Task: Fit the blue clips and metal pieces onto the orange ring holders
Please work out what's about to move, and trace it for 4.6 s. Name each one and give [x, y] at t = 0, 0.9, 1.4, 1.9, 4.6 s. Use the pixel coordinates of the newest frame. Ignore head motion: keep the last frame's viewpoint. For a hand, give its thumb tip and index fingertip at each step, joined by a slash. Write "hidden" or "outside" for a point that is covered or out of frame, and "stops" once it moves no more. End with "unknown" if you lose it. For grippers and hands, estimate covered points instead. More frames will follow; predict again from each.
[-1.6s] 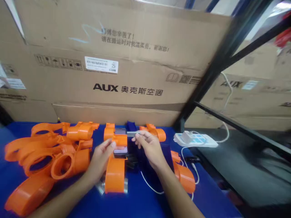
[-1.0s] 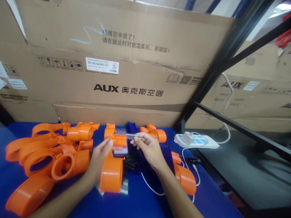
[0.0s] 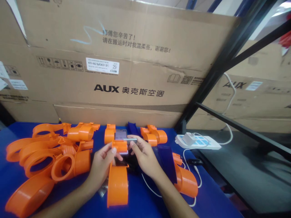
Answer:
orange ring holder: [118, 176] [117, 180] [104, 171] hidden [107, 171]
metal blade strip: [130, 139] [121, 141] [111, 133] hidden [114, 135]
black plastic roller: hidden hidden hidden [127, 148] [114, 139]
left hand: [116, 146]/[121, 149] [118, 148]/[120, 151] [104, 139]/[107, 150] unknown
right hand: [130, 140]/[127, 137] [128, 148]/[129, 132] [124, 155]/[124, 152] [127, 151]/[127, 149] [138, 147]/[137, 143]

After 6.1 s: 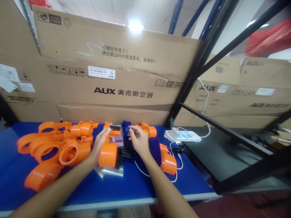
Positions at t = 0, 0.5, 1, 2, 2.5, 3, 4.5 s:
orange ring holder: [109, 150] [113, 145] [114, 149] [114, 150] [114, 150] [116, 151] [116, 159]
small blue clip: [128, 130] [126, 129] [126, 128] [124, 129] [124, 128] [122, 129] [121, 134]
left hand: [111, 128]/[112, 136] [113, 126]/[113, 128] [114, 129]/[114, 128] [116, 130]/[117, 126] [116, 130]/[116, 125] [116, 130]/[115, 124] [122, 138]/[124, 131]
right hand: [130, 129]/[129, 127] [127, 131]/[128, 131] [125, 133]/[126, 127] [124, 136]/[121, 130] [124, 137]/[122, 128] [124, 138]/[120, 128] [124, 135]/[125, 130]

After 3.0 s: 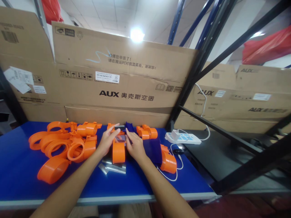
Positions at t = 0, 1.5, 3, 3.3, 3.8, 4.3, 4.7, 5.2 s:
orange ring holder: [119, 149] [119, 156] [116, 145] [117, 146] [116, 146] [117, 147] [123, 154] [120, 152]
small blue clip: [126, 129] [124, 133] [112, 127] [113, 127] [113, 127] [112, 127] [119, 132] [117, 131]
large blue clip cover: hidden hidden hidden hidden [143, 148] [142, 145] [136, 142] [132, 138]
left hand: [119, 129]/[118, 124] [125, 137]/[127, 131] [112, 127]/[118, 124] [112, 127]/[118, 124] [113, 127]/[118, 125] [113, 127]/[120, 125] [119, 133]/[127, 130] [116, 132]/[125, 130]
right hand: [127, 137]/[124, 127] [127, 133]/[128, 130] [139, 139]/[138, 134] [140, 141]/[137, 135] [140, 139]/[137, 136] [147, 129]/[146, 129] [139, 130]/[140, 132] [133, 130]/[131, 126]

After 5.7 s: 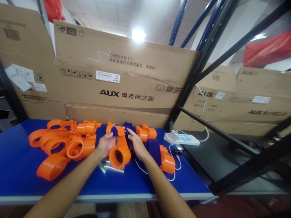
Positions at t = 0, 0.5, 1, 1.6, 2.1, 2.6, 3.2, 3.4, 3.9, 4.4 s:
orange ring holder: [121, 150] [124, 139] [124, 142] [123, 138] [118, 132] [118, 132] [117, 131] [131, 130] [135, 126] [132, 130]
orange ring holder: [110, 127] [110, 127] [110, 127] hidden hidden hidden hidden hidden [110, 128] [106, 122]
large blue clip cover: [129, 135] [132, 130] [126, 133] [126, 130] [123, 136] [122, 136] [123, 132] [136, 125] [131, 124] [128, 126]
left hand: [113, 132]/[122, 129] [114, 129]/[114, 125] [116, 130]/[116, 127] [114, 130]/[114, 122] [115, 129]/[113, 122] [115, 128]/[112, 124] [107, 124]/[112, 122] [106, 124]/[113, 122] [117, 133]/[115, 127] [112, 127]/[113, 122]
right hand: [128, 134]/[125, 126] [132, 133]/[130, 126] [128, 136]/[125, 130] [127, 136]/[129, 125] [123, 142]/[124, 128] [123, 142]/[124, 128] [124, 138]/[128, 125] [137, 128]/[138, 123] [141, 126]/[134, 129] [132, 133]/[133, 131]

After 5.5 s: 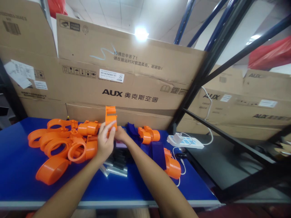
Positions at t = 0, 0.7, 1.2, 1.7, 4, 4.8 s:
orange ring holder: [111, 118] [128, 128] [117, 138] [109, 135] hidden [119, 149]
left hand: [114, 128]/[115, 121] [123, 134]/[120, 121] [116, 128]/[116, 129] [106, 124]/[107, 128] unknown
right hand: [110, 128]/[111, 130] [133, 118]/[132, 121] [128, 130]/[130, 136] [116, 156]/[118, 157] [140, 128]/[136, 133] [137, 129]/[135, 133]

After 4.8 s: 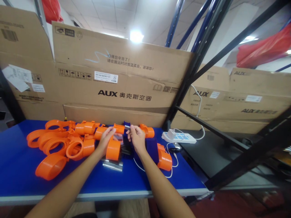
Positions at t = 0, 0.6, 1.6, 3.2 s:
right hand: [131, 125]/[129, 130] [131, 126]/[128, 129] [133, 126]/[130, 126] [129, 133]/[127, 128]

